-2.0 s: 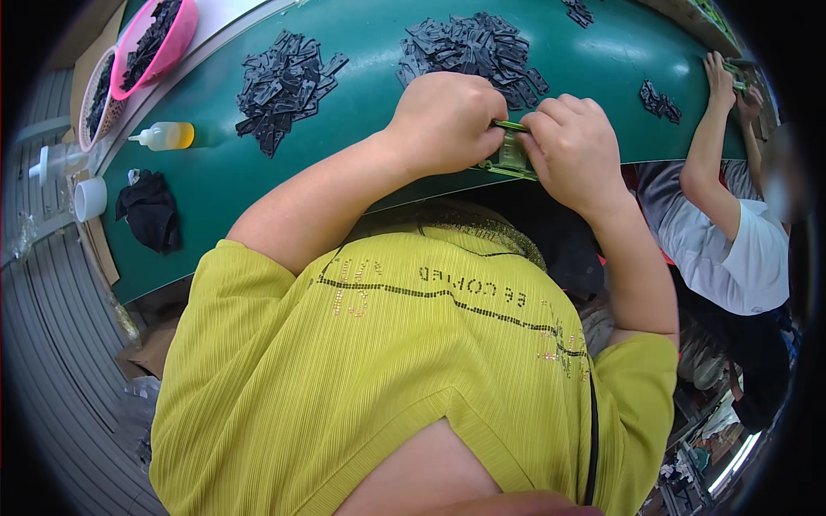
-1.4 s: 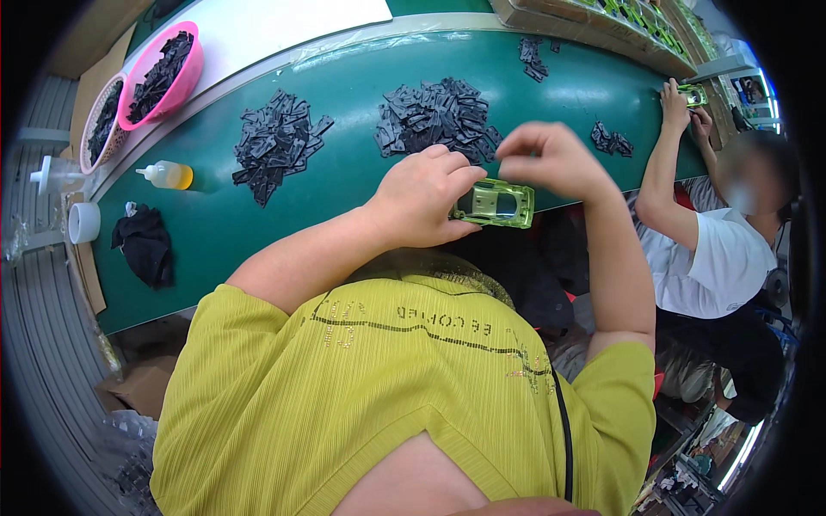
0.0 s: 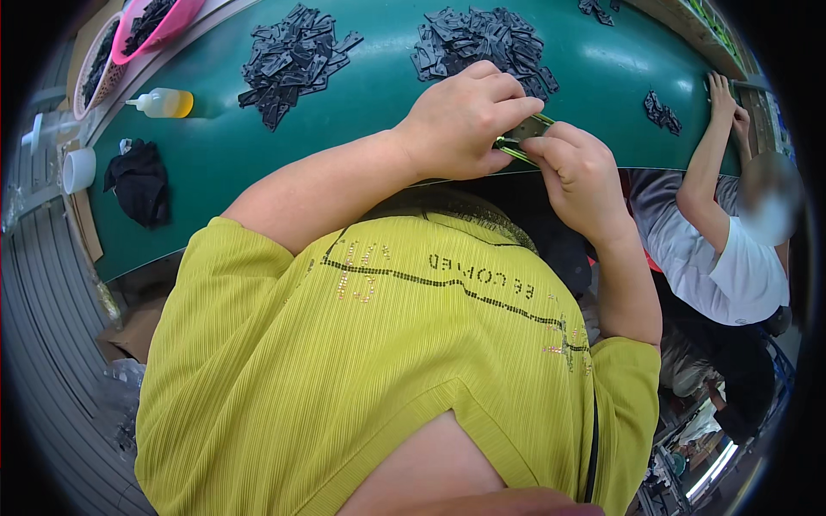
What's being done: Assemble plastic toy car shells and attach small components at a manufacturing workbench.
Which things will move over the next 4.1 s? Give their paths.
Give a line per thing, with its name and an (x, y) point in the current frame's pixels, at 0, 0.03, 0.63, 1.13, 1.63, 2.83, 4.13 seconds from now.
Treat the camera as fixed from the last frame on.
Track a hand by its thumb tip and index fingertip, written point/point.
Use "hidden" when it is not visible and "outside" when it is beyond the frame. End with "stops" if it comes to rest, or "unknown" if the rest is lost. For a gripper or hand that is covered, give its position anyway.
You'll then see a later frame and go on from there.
green toy car shell: (523, 137) (523, 137) (529, 134) (530, 133) (531, 135) (520, 132) (541, 129)
small black plastic piece: (527, 128) (527, 128) (596, 74) (610, 6) hidden hidden hidden
small black plastic piece: hidden hidden hidden hidden (613, 5) (521, 123) hidden
left hand: (501, 149)/(541, 108) (501, 148)/(541, 108) (504, 149)/(530, 101) (504, 149)/(529, 98) (501, 152)/(529, 101) (506, 146)/(538, 105) (512, 148)/(525, 140)
right hand: (541, 155)/(532, 148) (542, 156)/(532, 149) (613, 84)/(606, 70) (619, 9)/(621, 19) (611, 6)/(612, 7) (545, 152)/(531, 143) (538, 158)/(535, 109)

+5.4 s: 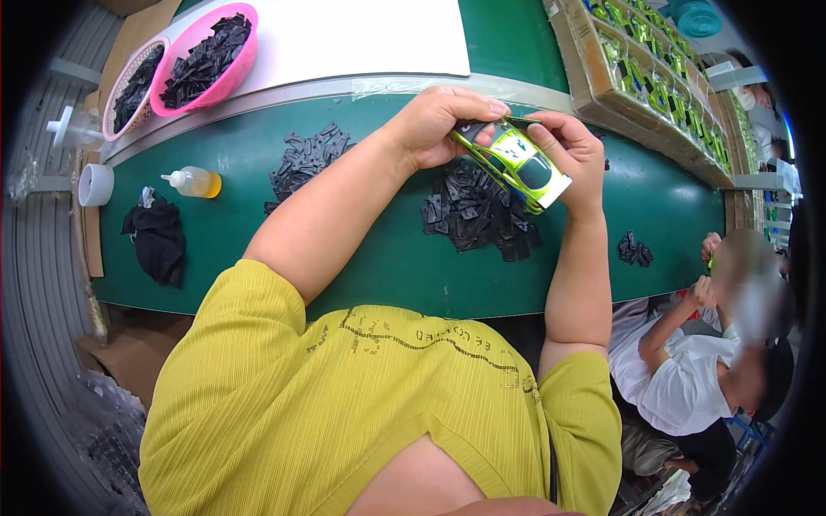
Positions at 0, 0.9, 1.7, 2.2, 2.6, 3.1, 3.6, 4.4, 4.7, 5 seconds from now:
green toy car shell: (512, 157) (508, 174) (511, 179) (510, 185) (520, 188) (506, 182) (511, 183) (508, 137) (511, 128) (502, 112)
left hand: (497, 108)/(507, 116) (496, 120)/(505, 121) (500, 125)/(506, 126) (506, 128)/(511, 129) (509, 134)/(512, 133) (497, 125)/(505, 126) (504, 128)/(509, 130) (489, 100)/(494, 98) (497, 97)/(487, 105) (484, 76)/(472, 105)
right hand: (530, 130)/(530, 120) (531, 147)/(530, 137) (538, 151)/(541, 143) (526, 154)/(536, 149) (525, 153)/(531, 150) (531, 154)/(532, 142) (532, 154)/(535, 148) (560, 127)/(555, 117) (559, 127)/(552, 115) (526, 146)/(537, 132)

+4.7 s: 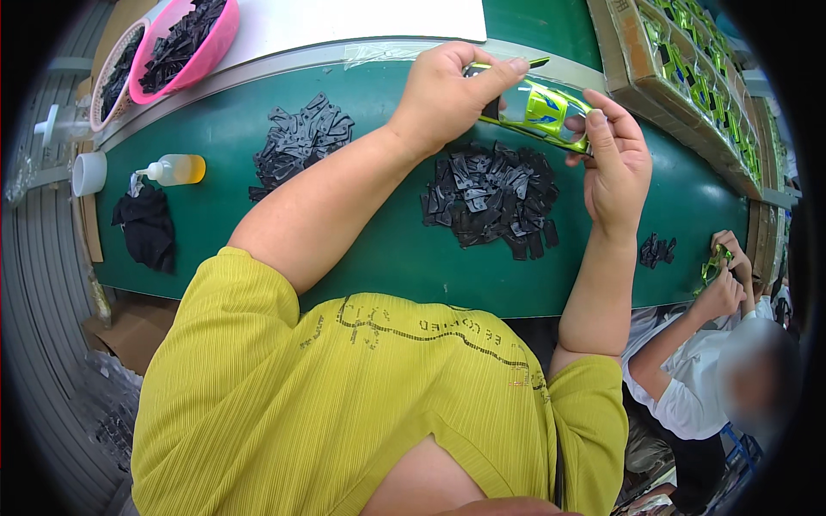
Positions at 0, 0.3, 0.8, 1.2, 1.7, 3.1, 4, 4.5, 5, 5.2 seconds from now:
green toy car shell: (536, 108) (525, 88) (516, 84) (523, 83) (545, 102) (534, 95) (554, 105) (539, 91) (537, 98) (539, 108)
left hand: (520, 70)/(508, 78) (505, 45)/(489, 78) (501, 49)/(467, 74) (499, 41)/(471, 69) (521, 53)/(486, 84) (508, 50)/(487, 79) (531, 67)/(493, 91) (505, 43)/(488, 75) (508, 51)/(488, 80) (508, 54)/(502, 82)
right hand: (593, 114)/(585, 97) (551, 132)/(567, 118) (514, 137)/(519, 125) (543, 126)/(535, 127) (531, 131)/(520, 127) (519, 139)/(529, 135) (538, 134)/(528, 150) (532, 143)/(554, 143) (523, 139)/(537, 140) (517, 143)/(531, 148)

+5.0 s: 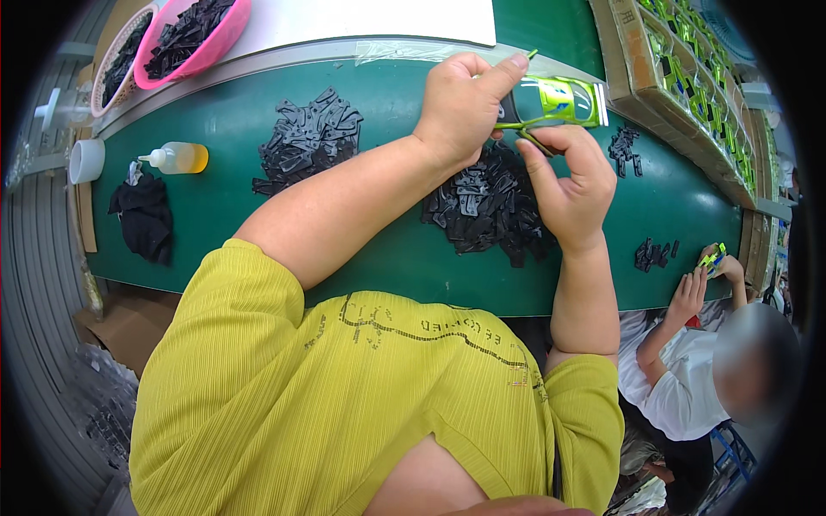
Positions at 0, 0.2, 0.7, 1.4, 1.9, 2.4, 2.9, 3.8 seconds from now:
green toy car shell: (545, 103) (546, 113) (549, 167) (551, 198) (549, 202) (520, 197) (527, 162) (599, 170)
left hand: (519, 56)/(497, 83) (518, 58)/(510, 85) (543, 96)/(529, 117) (564, 119)/(545, 142) (557, 136)/(538, 151) (533, 130)/(519, 146) (530, 98)/(512, 112) (586, 98)/(568, 107)
right hand: (528, 142)/(542, 143) (523, 146)/(537, 151) (587, 136)/(592, 118) (577, 163)/(590, 154) (561, 161)/(568, 157) (538, 164)/(547, 162) (528, 209)/(555, 138) (613, 221)/(644, 167)

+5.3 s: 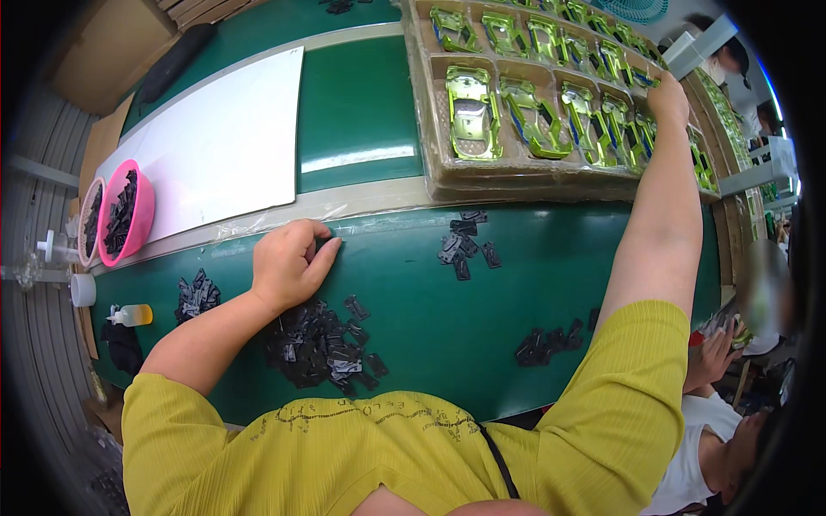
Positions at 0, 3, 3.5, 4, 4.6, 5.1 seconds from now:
squeeze bottle of yellow liquid: hidden (132, 326) (148, 305) (403, 270) (435, 257) (375, 201)
small black plastic piece: hidden hidden hidden hidden (377, 283) (286, 273)
left hand: (333, 243)/(322, 238) (117, 339)/(96, 317) (156, 303)/(147, 287) (326, 310)/(332, 271) (364, 292)/(365, 273) (286, 284)/(289, 267)
right hand: (657, 86)/(658, 76) outside (292, 395)/(296, 368) (356, 327)/(378, 291) (433, 312)/(432, 277) (379, 238)/(359, 213)

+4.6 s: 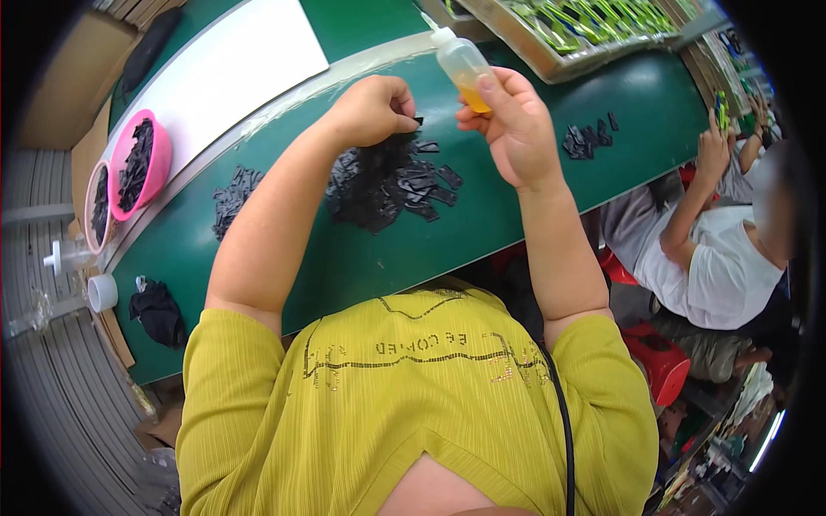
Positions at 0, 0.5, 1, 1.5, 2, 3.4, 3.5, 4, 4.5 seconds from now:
squeeze bottle of yellow liquid: (465, 71) (403, 41) (430, 29) (418, 58) (409, 75) (406, 79) (405, 80) stops
small black plastic piece: (417, 123) (329, 135) (344, 120) (345, 125) (355, 130) stops
left hand: (408, 132)/(403, 118) (332, 144)/(330, 130) (344, 122)/(343, 111) (344, 126)/(343, 114) (351, 133)/(351, 122) stops
right hand: (487, 78)/(472, 73) (425, 37)/(399, 34) (438, 35)/(424, 15) (393, 57)/(385, 45) (358, 86)/(367, 73) (351, 96)/(365, 75) stops

